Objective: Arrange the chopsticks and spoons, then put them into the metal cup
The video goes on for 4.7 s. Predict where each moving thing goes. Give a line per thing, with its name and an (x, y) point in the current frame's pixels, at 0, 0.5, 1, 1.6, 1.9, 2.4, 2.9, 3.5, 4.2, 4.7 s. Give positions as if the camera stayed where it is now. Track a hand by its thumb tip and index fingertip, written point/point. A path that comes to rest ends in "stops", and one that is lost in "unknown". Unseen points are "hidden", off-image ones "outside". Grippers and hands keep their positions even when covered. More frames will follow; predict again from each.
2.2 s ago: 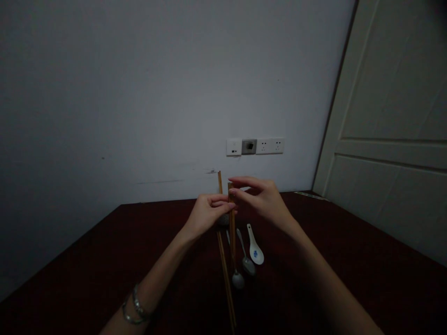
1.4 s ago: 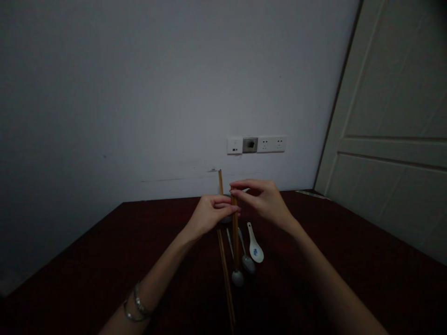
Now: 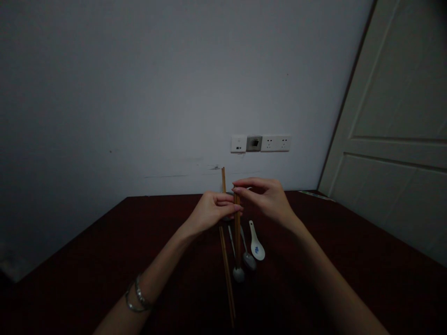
pair of wooden chopsticks: (237, 227) (238, 228) (225, 216) (223, 211) (223, 214) (221, 218) (221, 215) (231, 165) (229, 183) (229, 190)
left hand: (242, 208)/(244, 210) (243, 209)/(245, 211) (228, 197)/(232, 196) (224, 194)/(226, 193) (225, 196)/(228, 196) (225, 196)/(226, 197) (224, 196)/(224, 183) (201, 195)/(203, 194) (201, 210)/(202, 212) (200, 212)/(202, 212)
right hand: (238, 190)/(233, 186) (238, 190)/(233, 186) (235, 207)/(229, 203) (221, 217)/(220, 217) (221, 217)/(221, 218) (219, 216)/(221, 220) (220, 211)/(221, 215) (230, 160)/(231, 163) (229, 177)/(230, 180) (227, 185)/(229, 188)

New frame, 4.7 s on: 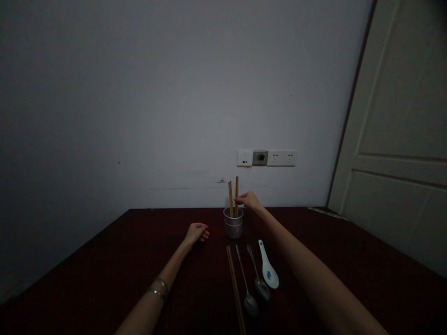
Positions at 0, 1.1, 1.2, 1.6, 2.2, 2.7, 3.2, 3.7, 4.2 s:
pair of wooden chopsticks: (235, 288) (235, 288) (235, 288) (235, 288) (235, 288) (235, 288) (235, 288) (235, 288) (239, 302)
left hand: (205, 228)/(208, 228) (205, 229)/(208, 229) (205, 229)/(208, 229) (204, 229)/(208, 229) (205, 228)/(208, 229) (205, 229)/(208, 230) (212, 234)/(212, 236) (233, 254)/(223, 256) (234, 256)/(227, 254)
right hand: (234, 199)/(236, 202) (232, 203)/(234, 206) (233, 204)/(234, 206) (236, 204)/(236, 205) (274, 238)/(273, 232) stops

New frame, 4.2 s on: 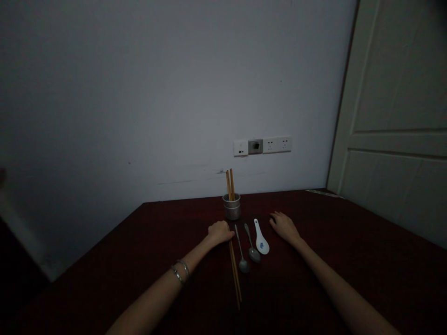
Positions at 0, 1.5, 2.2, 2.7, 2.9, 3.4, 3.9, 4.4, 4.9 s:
pair of wooden chopsticks: (235, 265) (230, 224) (231, 223) (229, 219) (230, 223) (232, 226) (231, 226) (217, 198) (219, 171)
left hand: (233, 233)/(227, 233) (230, 194)/(226, 201) (232, 192)/(233, 193) (231, 194)/(233, 194) (232, 196)/(236, 196) (236, 200)/(240, 199) (235, 201)/(239, 201) (216, 173)/(218, 173) (218, 148)/(218, 150)
right hand: (271, 219)/(271, 215) (224, 216)/(223, 219) (229, 220)/(223, 220) (237, 196)/(232, 195) (237, 185)/(232, 182) (234, 190)/(229, 189) (233, 191)/(229, 192) (261, 178)/(259, 177) (278, 205)/(277, 205)

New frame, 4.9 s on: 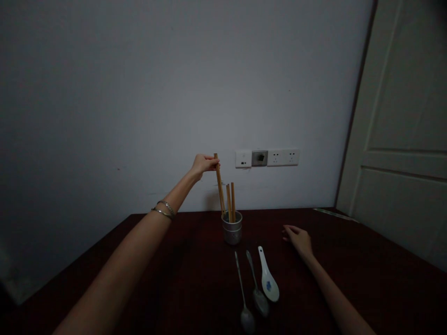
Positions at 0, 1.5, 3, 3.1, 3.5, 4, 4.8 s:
pair of wooden chopsticks: (220, 187) (228, 209) hidden (227, 211) stops
left hand: (220, 160)/(219, 161) (229, 188)/(227, 191) unknown

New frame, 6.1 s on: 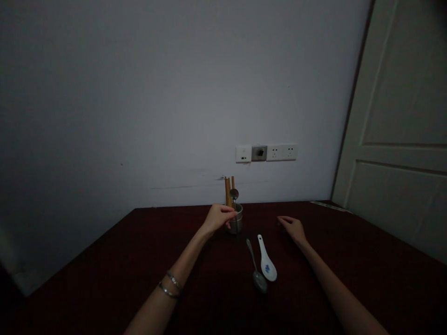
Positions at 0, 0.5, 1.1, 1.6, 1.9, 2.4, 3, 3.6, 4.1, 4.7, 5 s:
long metal spoon with round bowl: (235, 212) (239, 215) (242, 217) (239, 181) (234, 188) (233, 204) stops
left hand: (237, 214)/(237, 220) (241, 217)/(239, 224) (244, 222)/(244, 225) (225, 207)/(219, 200) (233, 221)/(222, 203) (235, 222)/(228, 207) (234, 223)/(229, 208) (234, 225)/(228, 208) (234, 226)/(228, 208) (227, 220)/(219, 203) (213, 201)/(207, 189)
right hand: (279, 219)/(277, 219) (249, 206)/(247, 207) (243, 212)/(242, 214) (242, 173)/(243, 175) (237, 179)/(238, 181) (235, 198)/(236, 200) (236, 201)/(236, 203) (240, 202)/(240, 205) (244, 204)/(246, 212) (260, 213)/(261, 220) (277, 233)/(275, 233)

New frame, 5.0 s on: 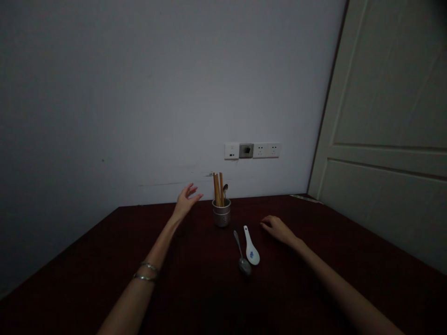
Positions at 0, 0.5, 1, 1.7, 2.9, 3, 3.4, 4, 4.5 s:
metal spoon with oval bowl: (241, 255) (241, 255) (243, 254) (242, 253) (229, 214) (228, 215) (222, 217) stops
left hand: (203, 195)/(196, 185) (232, 239)/(236, 236) (237, 248)/(242, 249) (237, 251)/(244, 251) (232, 220)/(229, 222) (231, 218)/(228, 221) (226, 218)/(224, 221) (228, 220)/(226, 223) (228, 221)/(225, 224)
right hand: (261, 224)/(259, 223) (263, 232)/(261, 227) (264, 232)/(261, 227) (265, 232)/(262, 227) (264, 233)/(261, 228) (264, 233)/(261, 228) (264, 230)/(261, 226) (225, 216)/(224, 217) (223, 216)/(224, 218)

